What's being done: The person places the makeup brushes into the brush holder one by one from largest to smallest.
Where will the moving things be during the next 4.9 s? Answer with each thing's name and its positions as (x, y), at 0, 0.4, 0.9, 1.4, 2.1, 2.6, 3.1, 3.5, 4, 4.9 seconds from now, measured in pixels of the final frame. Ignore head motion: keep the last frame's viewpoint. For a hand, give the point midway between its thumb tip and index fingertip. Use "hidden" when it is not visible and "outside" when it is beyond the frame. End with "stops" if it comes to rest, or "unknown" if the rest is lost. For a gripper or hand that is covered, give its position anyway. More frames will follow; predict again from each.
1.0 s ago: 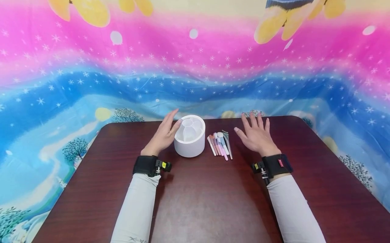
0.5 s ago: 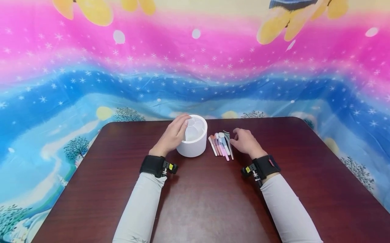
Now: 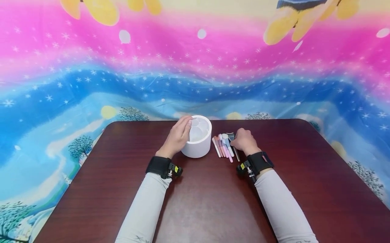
gold flat-head makeup brush: (234, 146) (240, 136) (229, 110) (224, 107) (213, 105) (211, 110) (206, 123) stops
right hand: (237, 143) (241, 134) (232, 107) (228, 105) (215, 103) (213, 107) (211, 106) (219, 107) (231, 123) (232, 141)

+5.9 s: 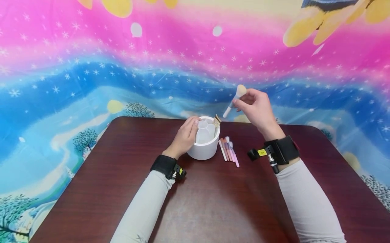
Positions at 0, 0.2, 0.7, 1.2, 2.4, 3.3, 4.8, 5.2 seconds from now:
white fluffy brush with beige bristles: (235, 101) (228, 100) (217, 109) (210, 122) stops
long pink makeup brush: (234, 155) (234, 155) (234, 155) (234, 155) (234, 155) (240, 151) (222, 123) (213, 136)
right hand: (236, 99) (231, 97) (219, 108) (219, 110) (238, 150) (241, 150) (224, 124) (224, 123)

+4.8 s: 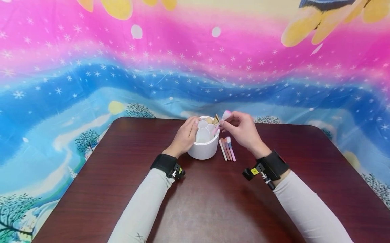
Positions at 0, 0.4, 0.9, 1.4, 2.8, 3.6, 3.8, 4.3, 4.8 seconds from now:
long pink makeup brush: (221, 123) (213, 135) stops
pink brush with pink-tipped bristles: (232, 149) (232, 149) (232, 149) (232, 149) (236, 120) (224, 119) (221, 121) (212, 131) (212, 131)
right hand: (223, 123) (224, 123) (239, 114) (237, 133) (237, 119) (226, 119) (224, 121) (222, 123) (230, 125)

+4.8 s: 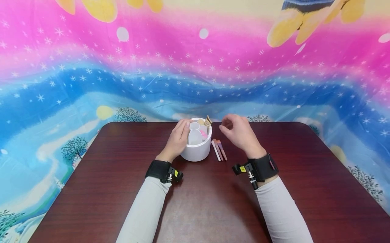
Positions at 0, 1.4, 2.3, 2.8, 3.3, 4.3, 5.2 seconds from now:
small mauve makeup brush: (222, 151) (224, 150) (221, 125) (206, 130) (192, 143) stops
slim rose brush with reddish bristles: (219, 150) (219, 150) (219, 150) (219, 150) (219, 150) (219, 150) (219, 140)
right hand: (222, 125) (223, 149) (222, 125) (208, 130) (209, 130) (220, 146) (224, 145)

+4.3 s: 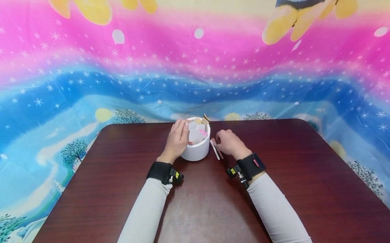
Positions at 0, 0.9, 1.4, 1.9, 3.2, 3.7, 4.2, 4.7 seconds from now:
slim rose brush with reddish bristles: (218, 148) (218, 139) (221, 117) (207, 123) (192, 140) stops
right hand: (219, 145) (223, 144) (222, 120) (207, 126) (220, 123) (218, 140) (216, 150) (222, 150)

